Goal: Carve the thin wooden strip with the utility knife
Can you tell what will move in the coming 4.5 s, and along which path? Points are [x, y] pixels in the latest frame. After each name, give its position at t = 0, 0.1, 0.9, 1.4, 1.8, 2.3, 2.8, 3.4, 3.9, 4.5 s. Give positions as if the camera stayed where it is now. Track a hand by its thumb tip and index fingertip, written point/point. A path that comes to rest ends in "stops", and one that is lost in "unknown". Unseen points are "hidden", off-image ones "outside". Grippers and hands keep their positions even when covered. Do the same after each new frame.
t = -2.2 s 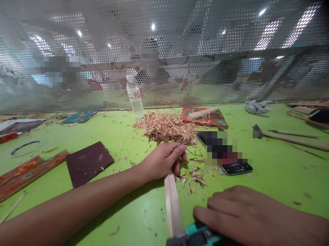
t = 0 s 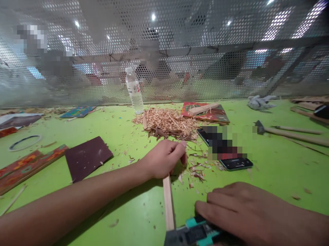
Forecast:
thin wooden strip: [168, 204] [168, 202] [168, 203] [168, 193] [170, 200] [167, 196] [168, 197] [181, 197] [175, 196] [182, 201]
teal and black utility knife: [202, 232] [200, 228] [199, 233] [199, 201] [201, 193] [198, 170] [197, 171] [199, 175] [202, 223] [201, 178]
left hand: [188, 143]/[185, 166] [188, 143]/[185, 166] [188, 142]/[185, 166] [182, 136]/[186, 165] [189, 154]/[188, 162] [182, 153]/[189, 154] [182, 154]/[189, 155] [182, 155]/[188, 153] [179, 152]/[187, 151] [192, 157]/[189, 153]
right hand: [205, 236]/[202, 224] [204, 230]/[201, 219] [212, 232]/[199, 223] [205, 204]/[200, 200] [207, 197]/[206, 197] [200, 178]/[196, 174] [201, 179]/[194, 173] [205, 182]/[197, 179] [210, 224]/[204, 219] [206, 181]/[199, 176]

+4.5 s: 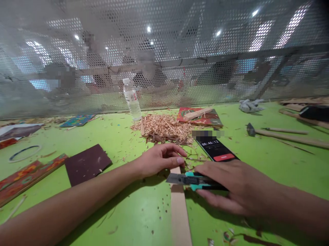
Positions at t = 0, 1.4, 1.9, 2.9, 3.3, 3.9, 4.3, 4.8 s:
thin wooden strip: [179, 204] [182, 204] [182, 198] [180, 203] [181, 204] [178, 202] [180, 205] [180, 210]
teal and black utility knife: [197, 181] [195, 179] [198, 166] [196, 181] [197, 185] [198, 187] [199, 189] [201, 202]
left hand: [187, 161]/[185, 157] [179, 163]/[178, 174] [171, 174]/[183, 174] [172, 180]/[180, 181] [171, 182]/[180, 184] [170, 180]/[178, 178] [171, 181]/[179, 182] [170, 178]/[177, 178]
right hand: [202, 184]/[195, 179] [197, 184]/[188, 176] [198, 172]/[193, 171] [197, 188]/[194, 187] [199, 193]/[196, 193] unknown

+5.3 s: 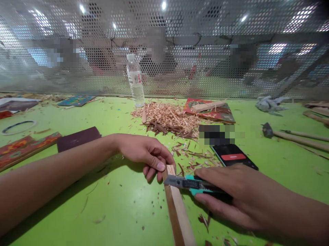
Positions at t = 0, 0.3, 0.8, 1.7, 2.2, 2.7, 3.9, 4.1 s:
thin wooden strip: [176, 204] [175, 206] [173, 211] [172, 207] stops
teal and black utility knife: [196, 185] [196, 189] [201, 201] [199, 181] [200, 189] [204, 217] [201, 200] [210, 232]
right hand: [199, 195]/[199, 194] [199, 200]/[204, 201] [203, 211]/[210, 210] [200, 193]/[204, 192] [200, 198]/[212, 200] [207, 223]/[219, 222] [206, 208]/[219, 210] [214, 236]/[224, 230]

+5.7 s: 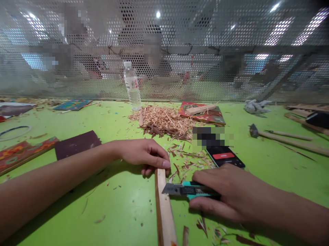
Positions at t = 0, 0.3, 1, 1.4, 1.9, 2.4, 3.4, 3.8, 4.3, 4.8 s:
teal and black utility knife: [192, 190] [191, 191] [200, 228] [188, 195] [186, 200] [187, 199] [191, 213] [186, 207] [195, 237] [186, 205]
right hand: [190, 203]/[203, 199] [188, 201]/[203, 200] [197, 234]/[212, 225] [188, 201]/[197, 202] [186, 214]/[167, 188] [188, 212]/[169, 188] [191, 223]/[170, 200] [185, 219]/[167, 193] [198, 245]/[171, 216] [188, 219]/[168, 189]

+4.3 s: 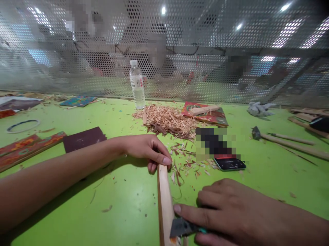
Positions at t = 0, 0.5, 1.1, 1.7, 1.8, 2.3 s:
thin wooden strip: [166, 204] [168, 206] [167, 204] [163, 212] [168, 212] [174, 208]
teal and black utility knife: [196, 229] [188, 199] [195, 221] [201, 233] [200, 212] [189, 196]
right hand: [199, 236]/[173, 210] [190, 212]/[171, 184] [201, 232]/[174, 204] [207, 232]/[179, 217] [201, 213]/[177, 197] [189, 199]/[171, 182]

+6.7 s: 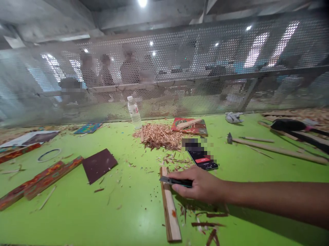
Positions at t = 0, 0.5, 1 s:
teal and black utility knife: [178, 182] [189, 182] [226, 187]
right hand: [175, 189]/[164, 180] [186, 188]/[177, 170] [215, 193]/[216, 183]

